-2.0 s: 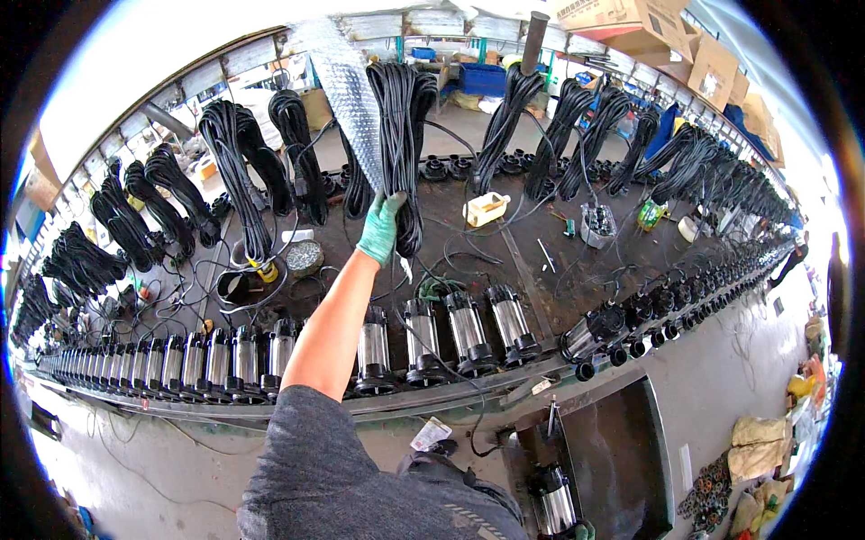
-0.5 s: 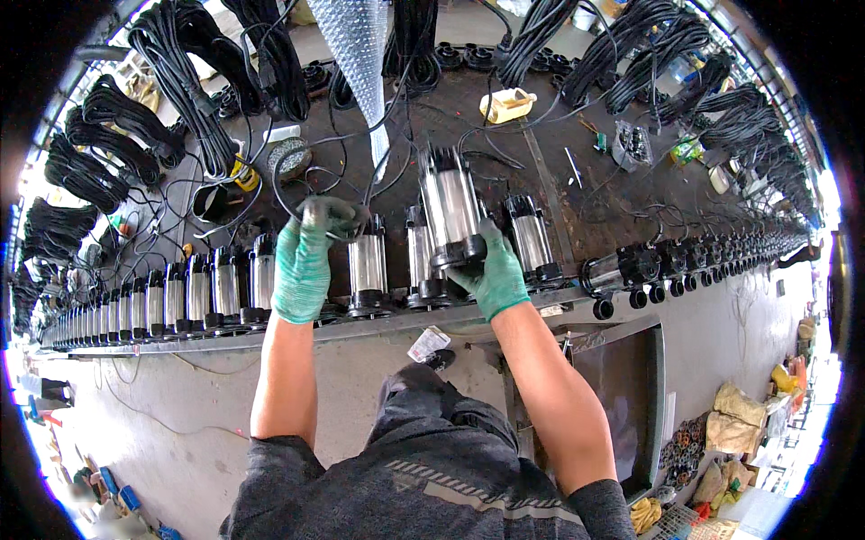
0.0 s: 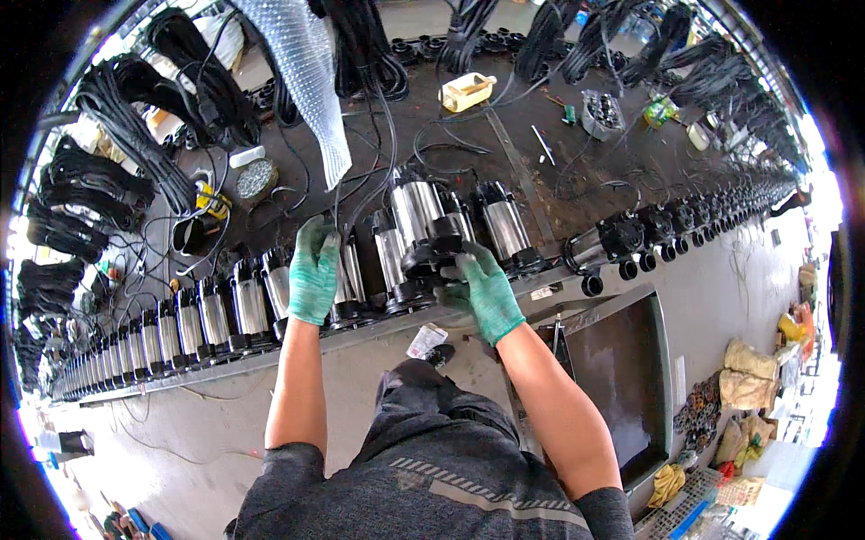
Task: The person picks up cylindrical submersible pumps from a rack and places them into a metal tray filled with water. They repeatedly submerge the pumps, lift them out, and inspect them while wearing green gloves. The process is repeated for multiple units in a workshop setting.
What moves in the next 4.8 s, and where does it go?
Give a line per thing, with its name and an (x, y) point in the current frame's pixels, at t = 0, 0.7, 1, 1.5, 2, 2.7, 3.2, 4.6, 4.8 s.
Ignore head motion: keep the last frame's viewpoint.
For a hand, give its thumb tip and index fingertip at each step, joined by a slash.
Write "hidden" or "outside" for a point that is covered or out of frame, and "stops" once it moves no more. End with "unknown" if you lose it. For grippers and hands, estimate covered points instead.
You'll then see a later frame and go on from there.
steel and black submersible pump: (424, 224) (422, 204) stops
large rusty metal water tray: (605, 385) (605, 385) (613, 400) (614, 414) (620, 407) (647, 380) (657, 374) stops
left hand: (333, 237)/(326, 219) (527, 337)/(533, 329) (586, 385)/(588, 377) (584, 370)/(573, 361) (605, 357)/(594, 347) (650, 336)/(639, 323) (661, 330)/(650, 316) (662, 331)/(655, 324) (660, 331)/(653, 325)
right hand: (459, 263)/(456, 251) (546, 455)/(542, 451) (568, 493)/(570, 492) (602, 480)/(594, 485) (624, 469)/(616, 472) (658, 444)/(653, 447) (669, 436)/(665, 437) stops

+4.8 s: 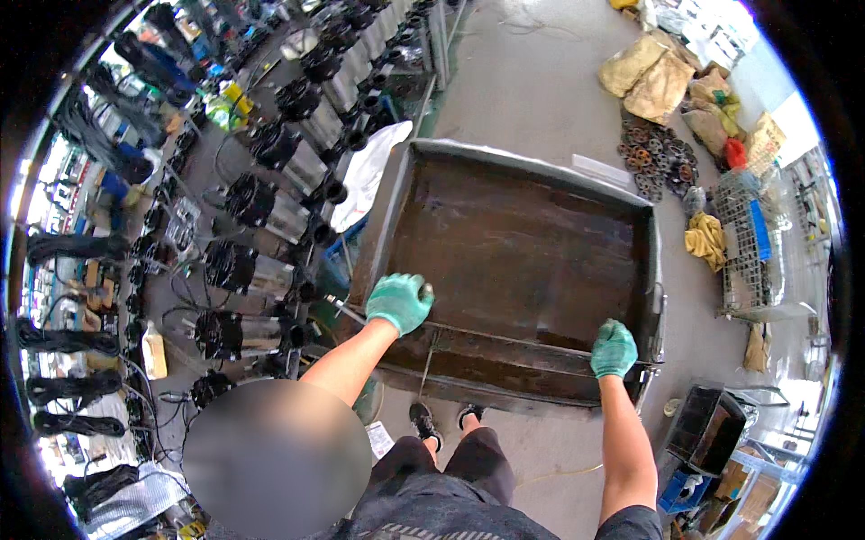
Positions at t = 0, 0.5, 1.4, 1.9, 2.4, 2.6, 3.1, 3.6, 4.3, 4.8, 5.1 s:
steel and black submersible pump: (227, 389) (227, 389) (241, 389) (263, 431) (466, 381) (478, 370) (464, 360) stops
metal test fitting with crossbar: (637, 409) (637, 409) (637, 409) (637, 409) (637, 409) (637, 409) (637, 409) (637, 390) (581, 405) (546, 402) (545, 396)
left hand: (427, 287)/(416, 289) (423, 286)/(411, 290) (187, 388)/(200, 380) (215, 436)/(246, 432) (367, 354)/(383, 361) (394, 336)/(404, 348) (419, 365)/(402, 342) (429, 375)/(398, 348) stops
right hand: (607, 324)/(607, 324) (599, 323)/(598, 331) (572, 375)/(562, 382) (471, 378)/(470, 366) (527, 396)/(533, 376) (525, 388)/(536, 371) (587, 404)/(604, 397) (626, 397)/(627, 399) (587, 404)/(583, 399) (551, 389)/(549, 382) (552, 381)/(545, 385)

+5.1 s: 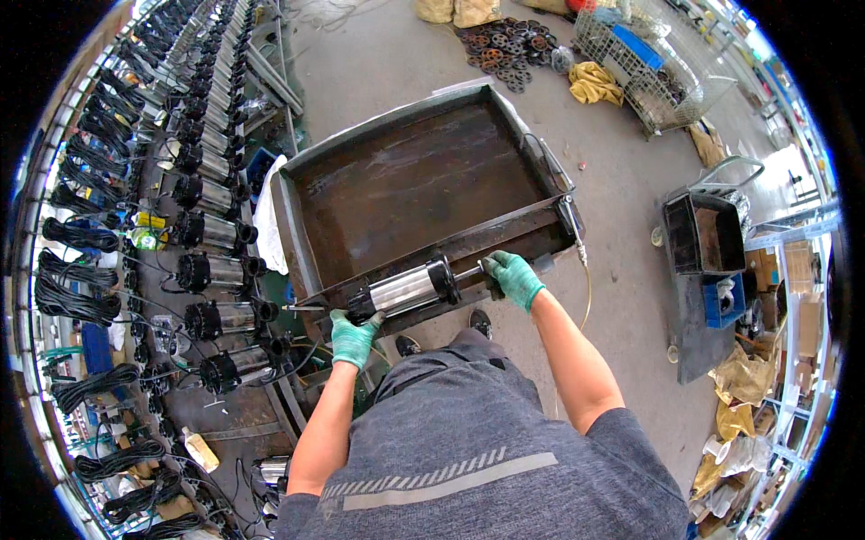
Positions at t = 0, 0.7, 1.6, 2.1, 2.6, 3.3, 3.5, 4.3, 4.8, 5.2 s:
air nozzle with hose: (577, 232) (577, 232) (577, 232) (577, 232) (577, 232) (577, 232) (577, 232) (577, 232) (576, 231) (560, 213)
right hand: (483, 261)/(482, 269) (487, 256)/(488, 278) (482, 260)/(480, 267) (476, 262)/(475, 261) (477, 261)/(482, 273) (477, 260)/(472, 262) (478, 276)/(473, 256) (476, 259)/(478, 273) (571, 250)/(589, 247) (545, 208)/(553, 202)

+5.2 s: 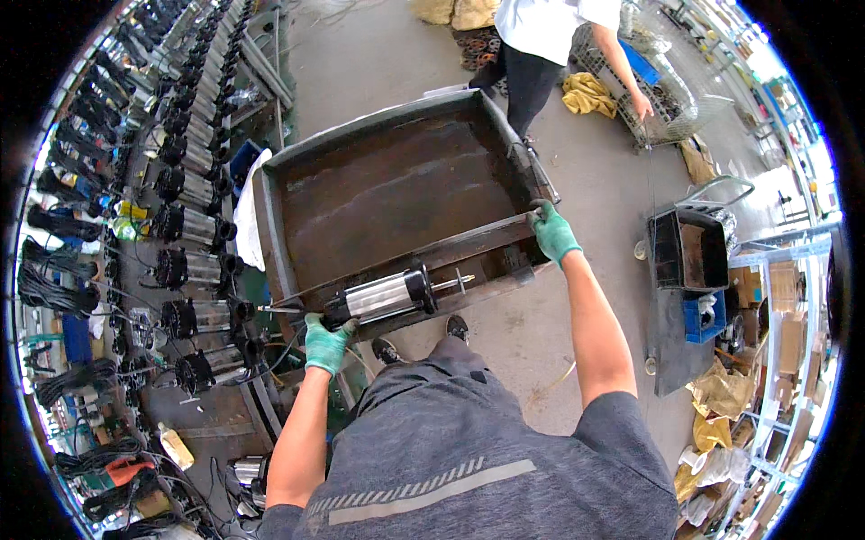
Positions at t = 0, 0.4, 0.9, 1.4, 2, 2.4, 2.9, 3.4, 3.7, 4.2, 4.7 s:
metal test fitting with crossbar: (280, 309) (280, 309) (280, 309) (280, 309) (280, 309) (280, 309) (294, 306) (292, 306) (292, 328) (314, 318) (313, 314)
air nozzle with hose: (543, 227) (499, 302) (490, 304) (494, 303) (558, 244) (546, 245) stops
left hand: (357, 322)/(324, 315) (358, 322)/(325, 313) (359, 324)/(324, 316) (359, 322)/(325, 312) (358, 321)/(328, 313) (364, 320)/(333, 311) (277, 304)/(275, 305) (277, 297)/(276, 296) (284, 331)/(283, 329) (306, 317)/(312, 310) (303, 307)/(313, 303)
right hand: (529, 219)/(537, 214) (483, 263)/(477, 270) (476, 262)/(473, 272) (481, 268)/(476, 268) (554, 217)/(558, 219) (509, 213)/(518, 205) (400, 258)/(409, 255) (407, 254)/(415, 252) (411, 252)/(418, 251) stops

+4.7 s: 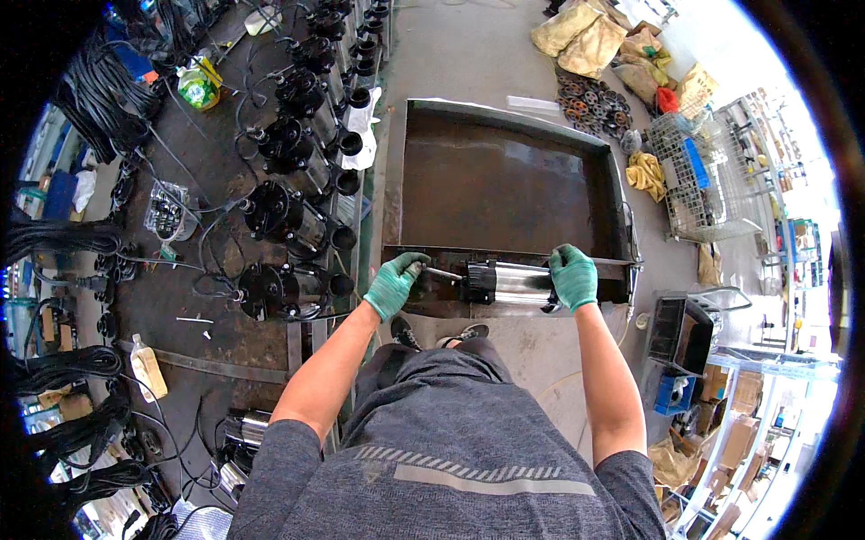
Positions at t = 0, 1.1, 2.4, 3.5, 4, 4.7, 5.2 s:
left hand: (420, 262)/(427, 261) (435, 275)/(425, 284) (431, 264)/(435, 268) (434, 284)/(420, 273) (428, 274)/(420, 261) (421, 276)/(422, 275) (424, 289)/(427, 271)

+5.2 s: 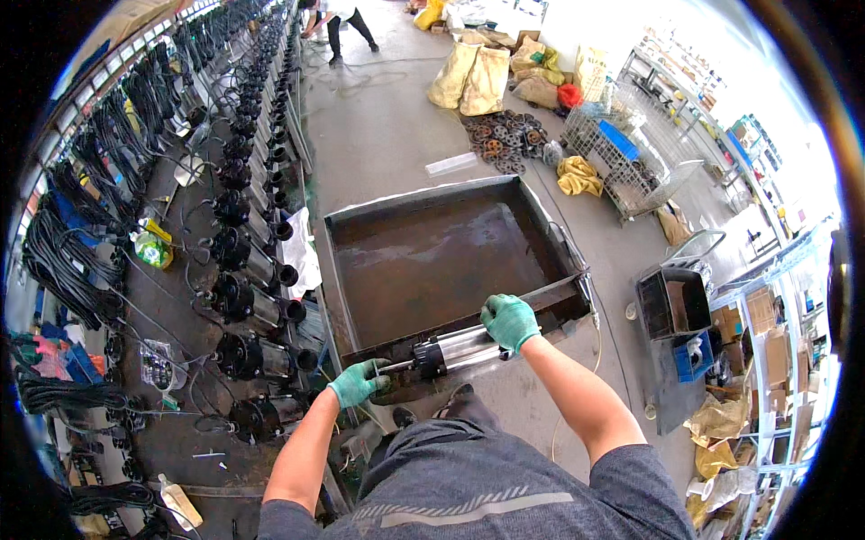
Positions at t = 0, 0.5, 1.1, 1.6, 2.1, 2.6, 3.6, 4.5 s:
air nozzle with hose: (592, 298) (592, 298) (592, 298) (592, 298) (592, 298) (585, 303) (364, 414) (363, 405)
left hand: (389, 381)/(389, 364) (384, 377)/(382, 365) (385, 376)/(381, 373) (383, 384)/(377, 375) (372, 380)/(363, 363) (374, 392)/(359, 378) (338, 368)/(345, 379) (360, 364)/(365, 375)
right hand: (485, 310)/(490, 310) (485, 309)/(491, 311) (484, 310)/(491, 310) (485, 310)/(491, 310) (483, 308)/(486, 306) (581, 311)/(581, 316) (485, 330)/(482, 320) (485, 326)/(483, 319)

